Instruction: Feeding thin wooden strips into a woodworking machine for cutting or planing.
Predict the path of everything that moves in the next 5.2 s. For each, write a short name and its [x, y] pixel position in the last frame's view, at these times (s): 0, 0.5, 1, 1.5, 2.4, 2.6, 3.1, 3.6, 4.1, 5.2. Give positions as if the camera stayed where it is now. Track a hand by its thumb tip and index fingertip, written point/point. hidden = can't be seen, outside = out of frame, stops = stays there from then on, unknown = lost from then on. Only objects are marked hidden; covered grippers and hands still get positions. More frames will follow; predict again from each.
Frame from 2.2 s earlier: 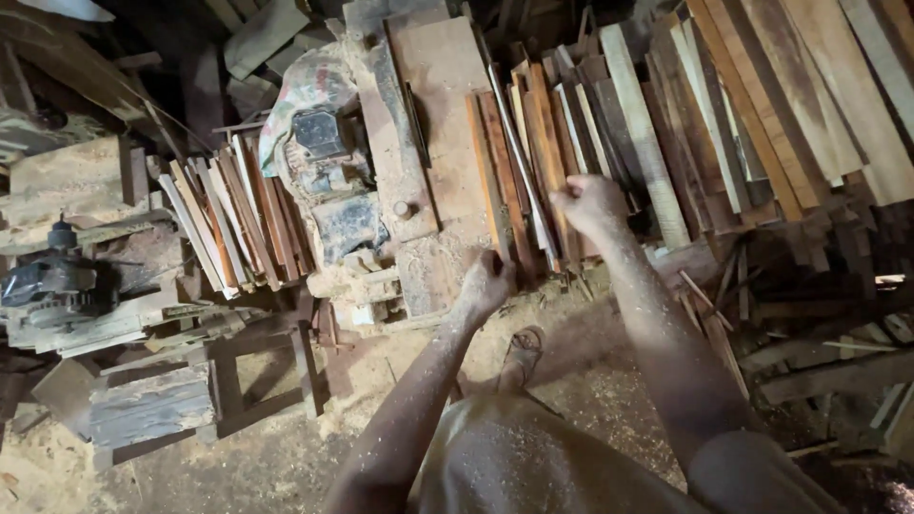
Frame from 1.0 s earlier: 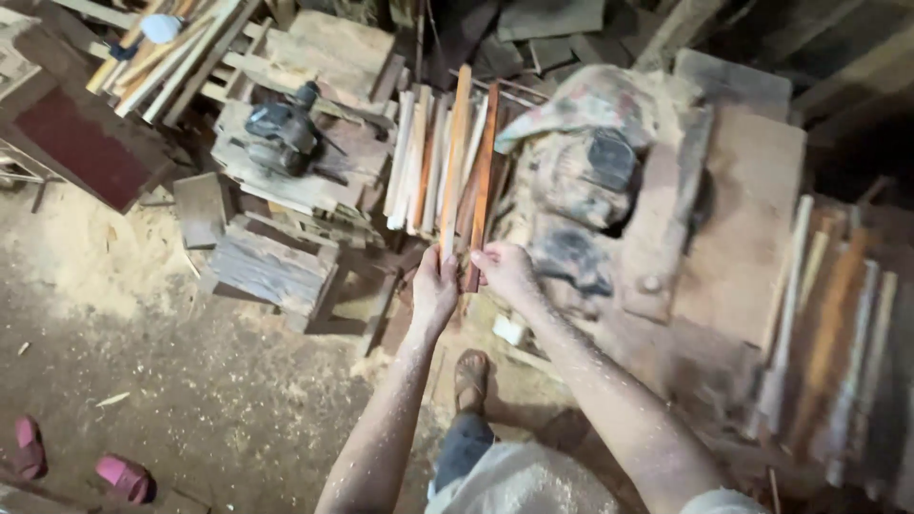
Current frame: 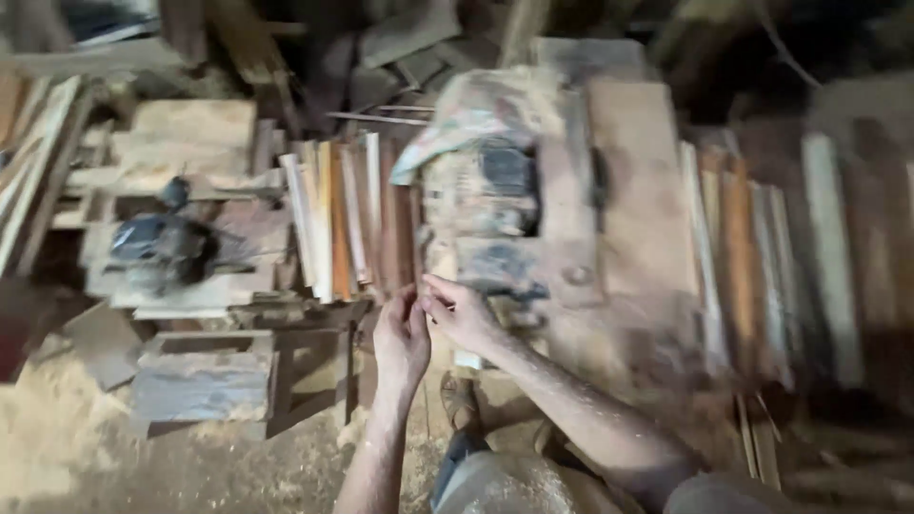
grey-brown wooden board: hidden hidden hidden hidden [781, 302] [750, 317] [615, 319] [608, 295] [618, 264] [662, 359]
left hand: [418, 303]/[416, 285] [752, 340]/[741, 312] [831, 350]/[812, 329] [835, 355]/[818, 341] [794, 373]/[763, 374] [752, 397]/[746, 402] [624, 411]/[602, 392] [616, 403]/[602, 363] [629, 372]/[613, 330] [654, 418]/[651, 424]
right hand: [425, 297]/[424, 274] [729, 298]/[737, 286] [792, 313]/[818, 297] [772, 312]/[782, 311] [792, 347]/[775, 364] [754, 295]/[755, 279] [618, 297]/[624, 286] [610, 276]/[611, 270] [615, 262]/[617, 254] [684, 367]/[672, 345]

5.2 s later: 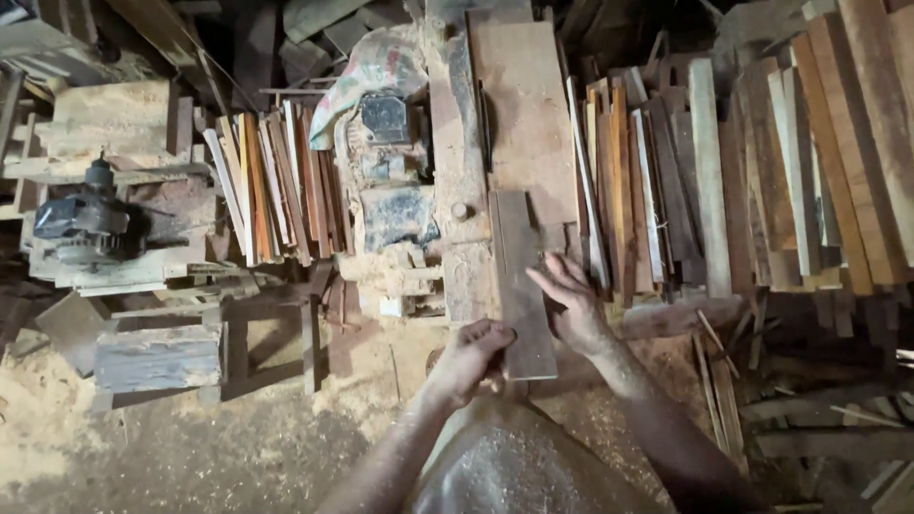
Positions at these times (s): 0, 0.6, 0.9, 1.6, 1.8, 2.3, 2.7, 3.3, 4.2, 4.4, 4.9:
grey-brown wooden board: [523, 283] [515, 258] [514, 248] [509, 190] [505, 168] [518, 248] [609, 211] [535, 254] [510, 231] [508, 219] [501, 170]
thin dark offcut strip: hidden hidden hidden hidden hidden [496, 242] [560, 223] [571, 193] stops
left hand: [509, 334]/[510, 340] [545, 331]/[518, 307] [511, 358]/[503, 317] [516, 284]/[502, 236] [501, 257]/[499, 213] [513, 314]/[504, 298] [580, 299]/[566, 288] [539, 306]/[542, 323] [505, 343]/[501, 288] [507, 327]/[502, 273] [499, 260]/[496, 217]
right hand: [553, 292]/[533, 269] [514, 237]/[525, 227] [510, 227]/[520, 219] [506, 210]/[522, 200] [505, 186]/[520, 179] [516, 267]/[537, 255] [609, 228]/[627, 216] [542, 261]/[550, 241] [504, 211]/[512, 204] [503, 196]/[511, 190] [503, 193]/[511, 188]

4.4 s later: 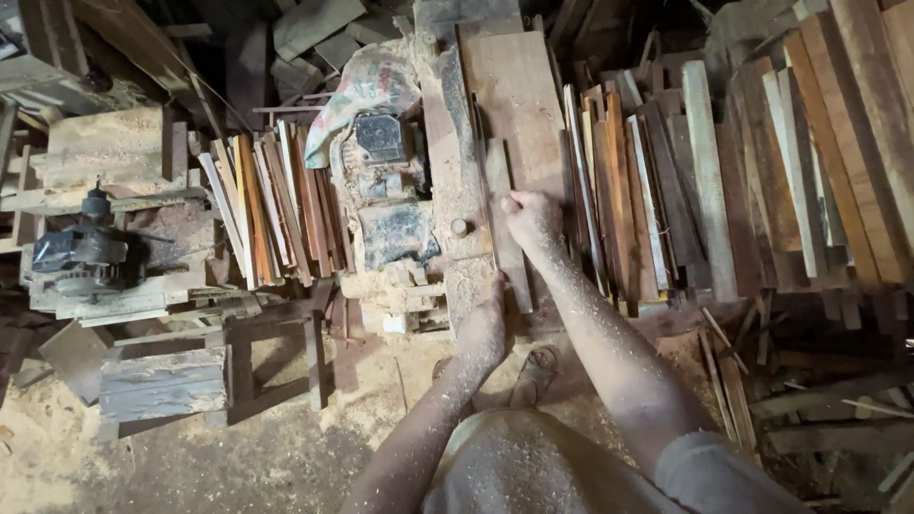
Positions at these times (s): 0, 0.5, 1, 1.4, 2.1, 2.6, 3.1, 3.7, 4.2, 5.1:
grey-brown wooden board: [507, 224] [497, 175] [510, 239] [543, 219] [507, 259] [506, 234] [495, 179] [530, 252] [576, 231] [499, 245]
narrow grey wooden strip: hidden hidden hidden hidden hidden hidden hidden [499, 250] [553, 199] [560, 203]
left hand: [511, 334]/[503, 279] [499, 266]/[495, 223] [520, 303]/[504, 305] [509, 303]/[489, 274] [527, 366]/[503, 308] [513, 336]/[502, 279] [520, 275]/[497, 221] [529, 325]/[519, 325] [565, 283]/[556, 269] [509, 348]/[501, 301]
right hand: [500, 200]/[509, 193] [500, 197]/[509, 191] [521, 272]/[522, 265] [533, 247]/[542, 258] [506, 237]/[514, 231] [501, 210]/[511, 204] [500, 201]/[512, 193] [530, 279]/[550, 263] [579, 252]/[591, 230] [497, 233]/[504, 227]

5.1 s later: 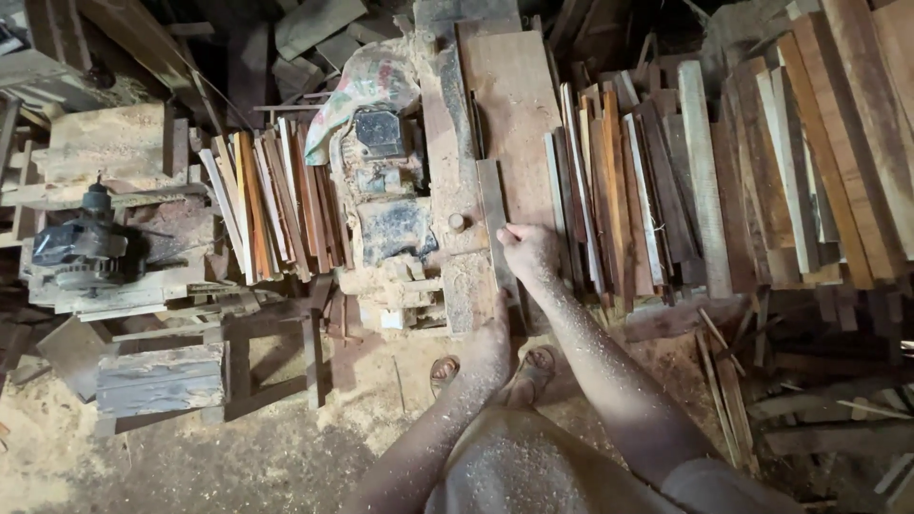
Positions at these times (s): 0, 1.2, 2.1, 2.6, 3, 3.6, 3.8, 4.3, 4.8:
grey-brown wooden board: [500, 243] [491, 181] [507, 260] [501, 247] [500, 225] [489, 165] [503, 214] [599, 221] [518, 258]
left hand: [508, 345]/[501, 298] [508, 275]/[501, 232] [528, 345]/[503, 321] [524, 354]/[502, 299] [512, 329]/[501, 270] [510, 261]/[495, 210] [534, 309]/[516, 279] [587, 284]/[574, 272] [540, 336]/[540, 337]
right hand: [497, 231]/[504, 225] [499, 228]/[502, 230] [503, 242]/[512, 232] [493, 230]/[499, 225] [493, 211]/[498, 206] [496, 190]/[499, 188] [506, 253]/[515, 262] [601, 242]/[609, 233] [520, 268]/[525, 257]

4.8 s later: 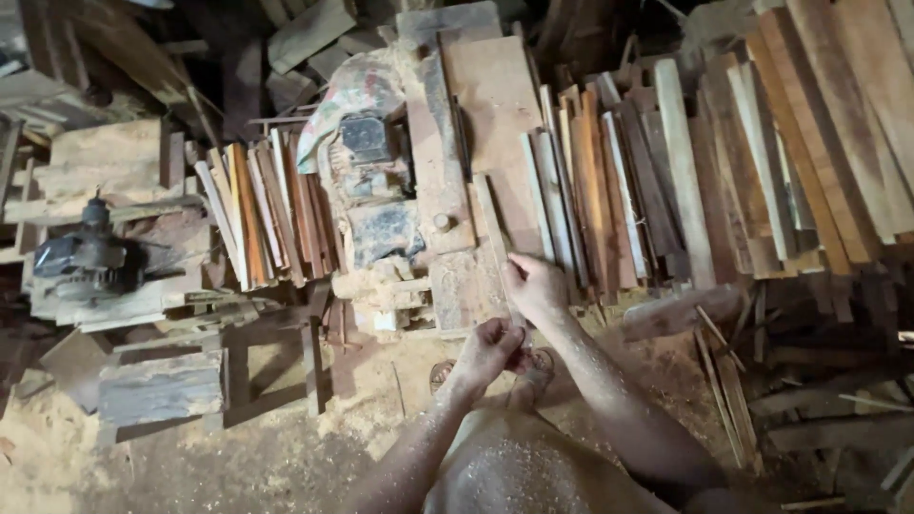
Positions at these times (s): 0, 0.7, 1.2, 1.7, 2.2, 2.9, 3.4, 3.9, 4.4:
grey-brown wooden board: [497, 254] [475, 228] [467, 182] [470, 204] [507, 211] [479, 242] [472, 210] [465, 177] [469, 184]
left hand: [519, 330]/[521, 330] [489, 332]/[488, 286] [493, 280]/[482, 240] [477, 292]/[476, 267] [490, 304]/[476, 270] [510, 350]/[490, 305] [485, 319]/[481, 266] [483, 267]/[482, 228] [499, 284]/[485, 246]
right hand: [499, 264]/[504, 253] [465, 223]/[473, 217] [474, 217]/[480, 212] [478, 252]/[480, 249] [492, 231]/[495, 234] [474, 231]/[481, 224] [466, 203]/[474, 200] [474, 218]/[479, 217] [477, 230]/[482, 236]

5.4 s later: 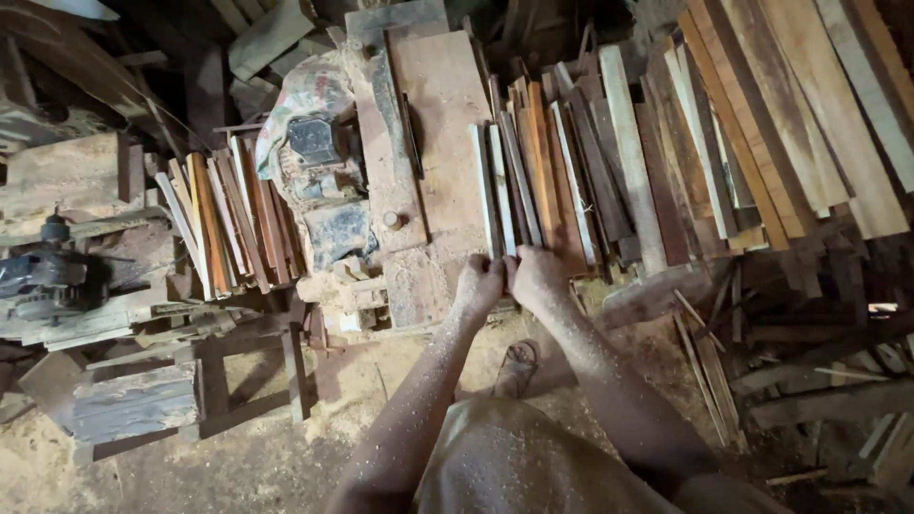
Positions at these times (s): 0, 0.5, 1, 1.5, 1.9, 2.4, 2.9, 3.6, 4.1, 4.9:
narrow grey wooden strip: [486, 193] [463, 207] [250, 201] [218, 196] [213, 201] hidden hidden hidden hidden hidden
bunch of grey wooden strips: [504, 193] [480, 207] [248, 199] [216, 193] [229, 191] [234, 216] stops
wide dark brown plank: hidden hidden hidden hidden hidden hidden hidden [602, 156] [535, 160] [446, 289]
left hand: [498, 257]/[496, 266] [479, 275]/[481, 284] [286, 288]/[296, 300] [239, 248]/[246, 258] [231, 248]/[223, 240] [279, 267]/[268, 244] [506, 248]/[496, 216] [568, 237]/[556, 213] [527, 242]/[519, 222] [445, 278]/[451, 287]
right hand: [505, 259]/[513, 255] [483, 284]/[492, 293] [308, 289]/[302, 275] [258, 257]/[257, 255] [269, 245]/[277, 234] [293, 263]/[291, 247] [514, 212]/[520, 194] [613, 192]/[626, 195] [541, 242]/[549, 235] [464, 244]/[471, 248]

